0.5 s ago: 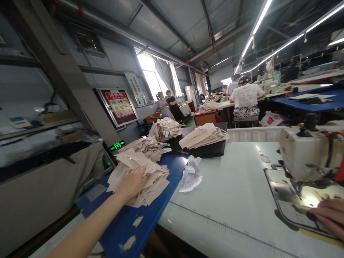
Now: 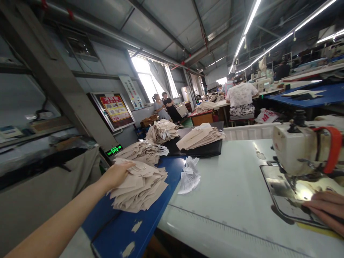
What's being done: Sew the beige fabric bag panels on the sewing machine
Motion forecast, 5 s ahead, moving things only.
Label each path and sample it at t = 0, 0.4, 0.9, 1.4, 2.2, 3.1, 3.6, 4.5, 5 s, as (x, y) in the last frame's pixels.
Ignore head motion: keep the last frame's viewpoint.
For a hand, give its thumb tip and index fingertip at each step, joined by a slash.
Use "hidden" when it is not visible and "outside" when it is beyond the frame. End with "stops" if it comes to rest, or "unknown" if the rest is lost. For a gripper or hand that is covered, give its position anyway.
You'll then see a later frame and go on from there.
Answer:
beige zippered bag panel: (128, 169) (146, 169) (188, 168) (239, 209) (237, 200) (238, 200) (248, 198) (246, 196) (238, 192)
white care label: hidden hidden hidden hidden hidden (198, 161) (233, 172) (302, 207) (269, 192)

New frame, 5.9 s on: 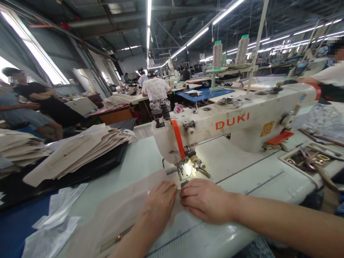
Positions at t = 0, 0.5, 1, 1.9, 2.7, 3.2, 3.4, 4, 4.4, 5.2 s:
beige zippered bag panel: (129, 217) (130, 212) (130, 213) (128, 213) (131, 212) (136, 203) (136, 205) (137, 200) (137, 198) (138, 200)
white care label: (161, 192) (161, 190) (161, 190) (162, 190) (165, 188) (166, 180) (167, 183) (167, 179) stops
left hand: (172, 189)/(178, 194) (169, 190)/(179, 190) (169, 190)/(178, 190) (175, 198)/(178, 185) (179, 196)/(182, 183) (179, 186)/(182, 177) stops
right hand: (185, 209)/(183, 209) (186, 211)/(185, 211) (186, 211)/(185, 211) (182, 194)/(182, 188) (183, 183)/(183, 182) (184, 180)/(184, 179) (185, 181)/(187, 183) stops

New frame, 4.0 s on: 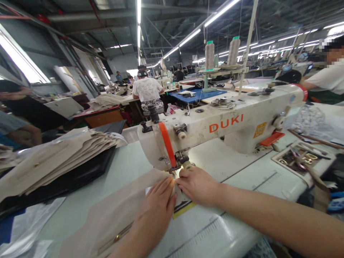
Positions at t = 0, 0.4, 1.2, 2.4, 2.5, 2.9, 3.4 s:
beige zippered bag panel: (124, 215) (123, 212) (125, 215) outside outside outside (15, 157)
white care label: (159, 188) (159, 188) (158, 188) (157, 211) (153, 213) (114, 178) (69, 139)
left hand: (173, 194)/(176, 184) (173, 195)/(176, 184) (173, 195)/(176, 184) (148, 239)/(143, 207) outside/(125, 250) outside (51, 149)/(40, 143)
right hand: (178, 187)/(180, 188) (179, 188)/(181, 189) (180, 188)/(182, 189) (180, 193)/(179, 197) (181, 195)/(179, 200) (179, 201)/(179, 210) (178, 198)/(173, 209)

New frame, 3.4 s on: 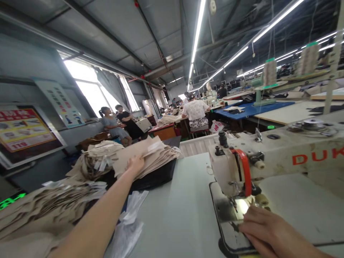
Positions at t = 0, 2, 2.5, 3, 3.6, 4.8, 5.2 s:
beige zippered bag panel: (137, 156) (140, 163) stops
white care label: (154, 147) (136, 164) hidden hidden hidden hidden hidden
left hand: (148, 153)/(144, 148) outside (209, 256)/(223, 249) outside/(204, 238) (164, 242)/(169, 222) unknown
right hand: (246, 230)/(240, 241) outside outside (252, 257)/(237, 253) outside outside outside

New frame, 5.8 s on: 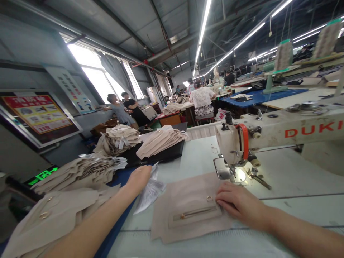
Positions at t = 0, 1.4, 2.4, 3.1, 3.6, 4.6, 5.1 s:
beige zippered bag panel: (191, 206) (190, 207) (191, 207) (194, 200) (191, 198) (192, 196) (195, 192)
white care label: hidden (154, 180) (151, 181) (206, 182) (207, 184) (215, 183) (218, 182)
right hand: (218, 201)/(219, 210) (218, 202)/(218, 209) (218, 201)/(217, 209) (231, 229)/(220, 196) (227, 221)/(217, 192) (243, 218)/(236, 208) (244, 214)/(240, 210)

